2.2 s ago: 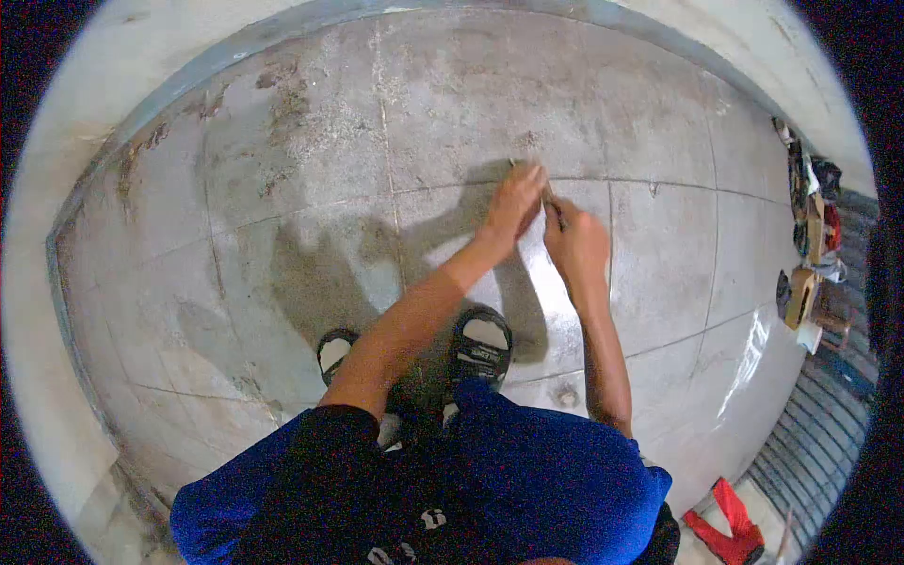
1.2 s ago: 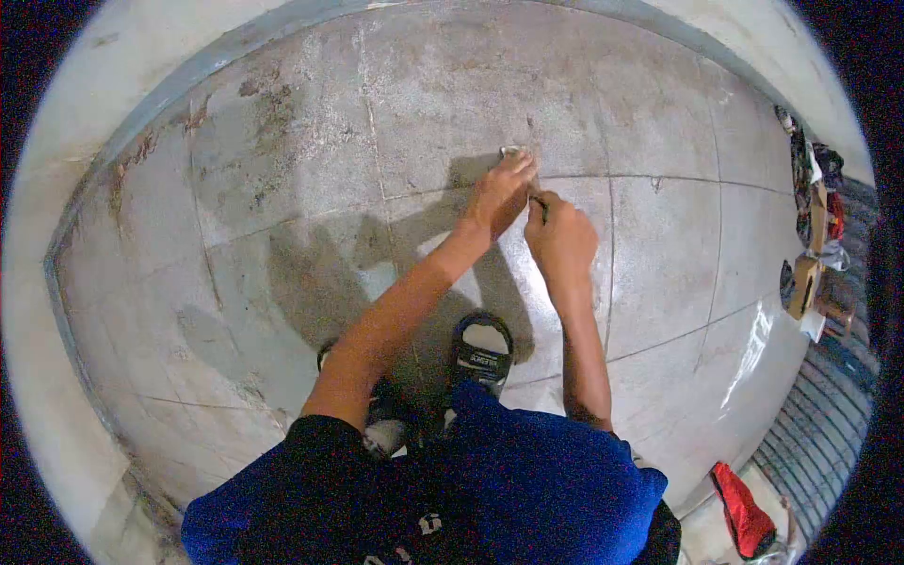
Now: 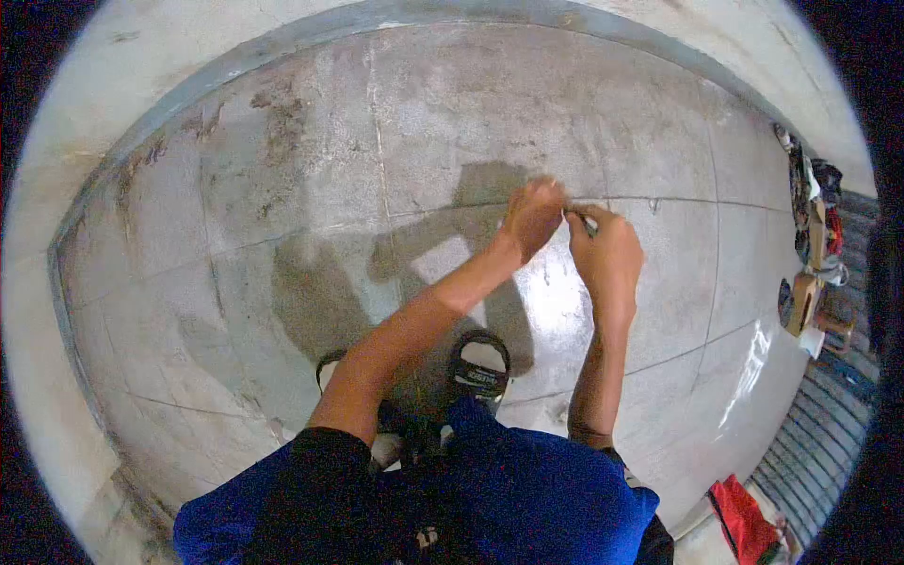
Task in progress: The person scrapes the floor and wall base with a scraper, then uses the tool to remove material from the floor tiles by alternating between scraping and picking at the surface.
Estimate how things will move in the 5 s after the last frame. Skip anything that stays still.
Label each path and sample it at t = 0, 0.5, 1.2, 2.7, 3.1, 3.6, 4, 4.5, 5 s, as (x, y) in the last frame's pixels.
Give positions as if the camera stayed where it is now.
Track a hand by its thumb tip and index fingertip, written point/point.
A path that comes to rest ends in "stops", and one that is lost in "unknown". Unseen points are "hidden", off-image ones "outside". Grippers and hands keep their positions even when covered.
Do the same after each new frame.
metal scraper with dark handle: (564, 208) (543, 174) (562, 172) (346, 133) (396, 193) (295, 230) (372, 189) (330, 188) (250, 192)
left hand: (549, 202)/(548, 203) (534, 182)/(539, 174) (514, 172)/(517, 143) (214, 393)/(207, 360) (182, 353)/(174, 318) (161, 263)/(161, 244) (251, 201)/(256, 189) (254, 189)/(265, 186) (159, 212)/(164, 204)
right hand: (570, 214)/(575, 215) (555, 188)/(563, 195) (579, 187)/(587, 178) (365, 142)/(372, 133) (410, 213)/(411, 202) (309, 254)/(315, 243) (386, 197)/(387, 180) (341, 204)/(345, 187) (257, 199)/(265, 196)

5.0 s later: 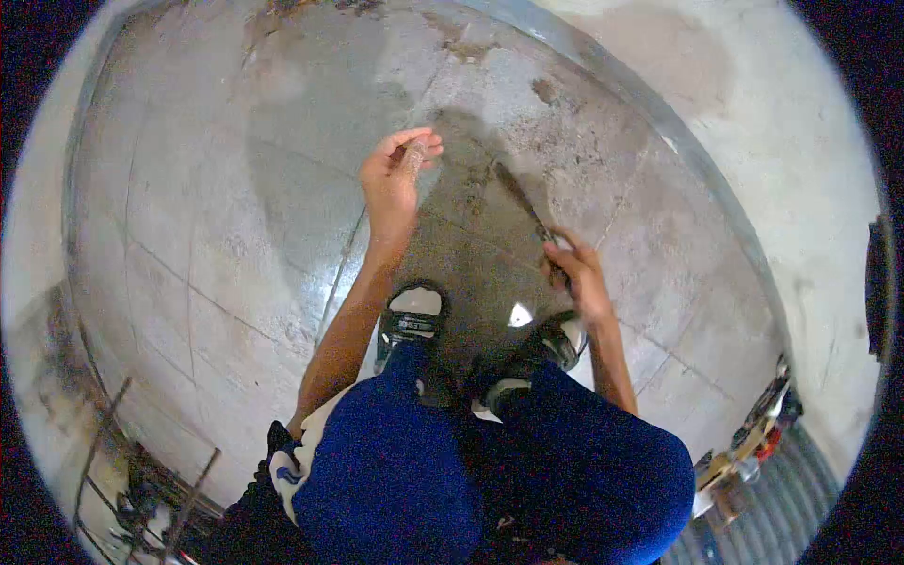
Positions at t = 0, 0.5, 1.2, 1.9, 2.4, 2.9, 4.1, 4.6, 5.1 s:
metal scraper with dark handle: (534, 218) (487, 206) (529, 182) (529, 267) (502, 177) (483, 180) (572, 255) (569, 221) (539, 193)
left hand: (424, 139)/(432, 133) (447, 235)/(451, 221) (357, 249)/(356, 231) (507, 271)/(513, 232) (494, 192)/(490, 183) (481, 178)/(474, 176) (553, 251)/(555, 223) (554, 218)/(555, 209) (527, 186)/(527, 179)
right hand: (550, 242)/(543, 233) (529, 217)/(512, 205) (553, 188)/(542, 177) (545, 299)/(544, 271) (510, 207)/(515, 199) (489, 185)/(501, 187) (576, 297)/(578, 266) (577, 230)/(579, 225) (541, 228)/(544, 217)

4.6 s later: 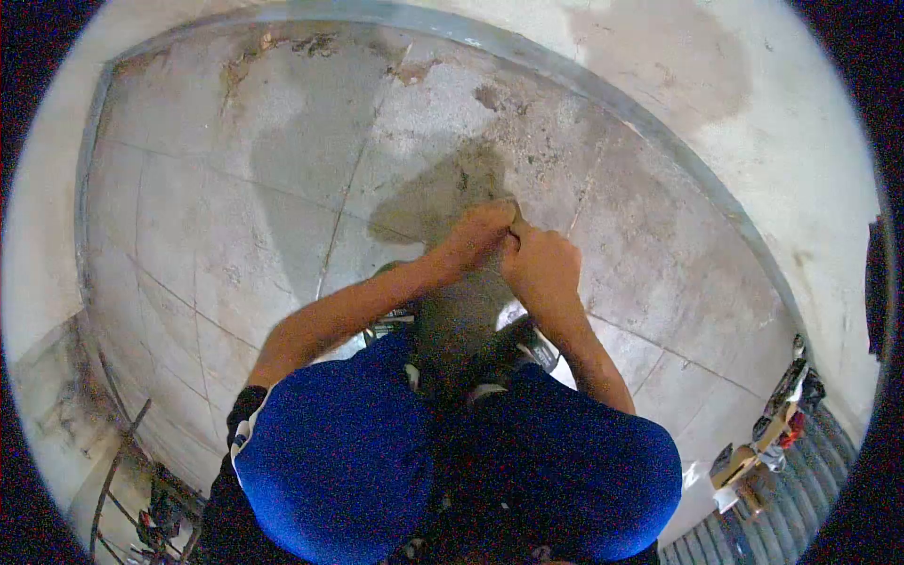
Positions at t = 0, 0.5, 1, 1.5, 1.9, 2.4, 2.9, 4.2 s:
metal scraper with dark handle: (514, 223) (482, 200) (512, 168) (498, 186) (501, 211) (485, 167) (480, 167) (507, 155)
left hand: (506, 222)/(507, 213) (475, 194)/(475, 188) (497, 162)/(501, 151) (491, 170)/(493, 157) (493, 179)/(493, 172) (471, 166)/(472, 153) (473, 164)/(473, 154) (495, 153)/(504, 140)
right hand: (512, 232)/(518, 227) (480, 234)/(486, 223) (508, 192)/(512, 172) (492, 205)/(499, 181) (496, 229)/(500, 214) (482, 190)/(482, 172) (482, 196)/(484, 182) (508, 173)/(509, 158)

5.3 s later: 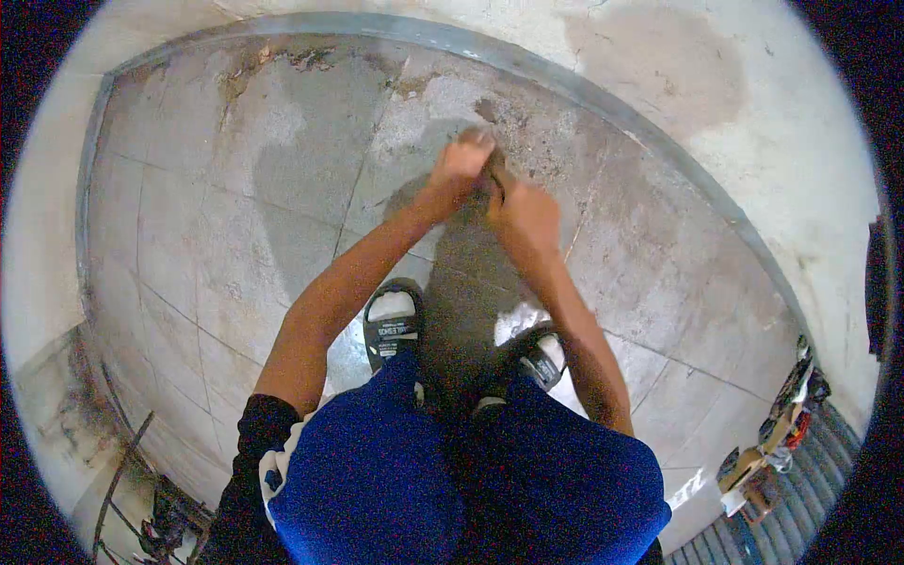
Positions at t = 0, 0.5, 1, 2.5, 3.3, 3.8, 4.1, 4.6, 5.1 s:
metal scraper with dark handle: (494, 171) (527, 230) (513, 191) (506, 198) (502, 203) (504, 221) (475, 212) (513, 215) (543, 173)
left hand: (486, 161)/(489, 148) (514, 209)/(518, 202) (509, 194)/(506, 187) (504, 185)/(505, 178) (494, 189)/(501, 178) (499, 210)/(503, 198) (470, 203)/(469, 193) (506, 206)/(508, 199) (519, 224)/(519, 185)
right hand: (498, 193)/(498, 175) (528, 243)/(526, 222) (515, 212)/(517, 207) (505, 223)/(505, 201) (500, 231)/(502, 212) (502, 236)/(505, 228) (476, 238)/(479, 228) (508, 227)/(509, 214) (554, 198)/(552, 186)

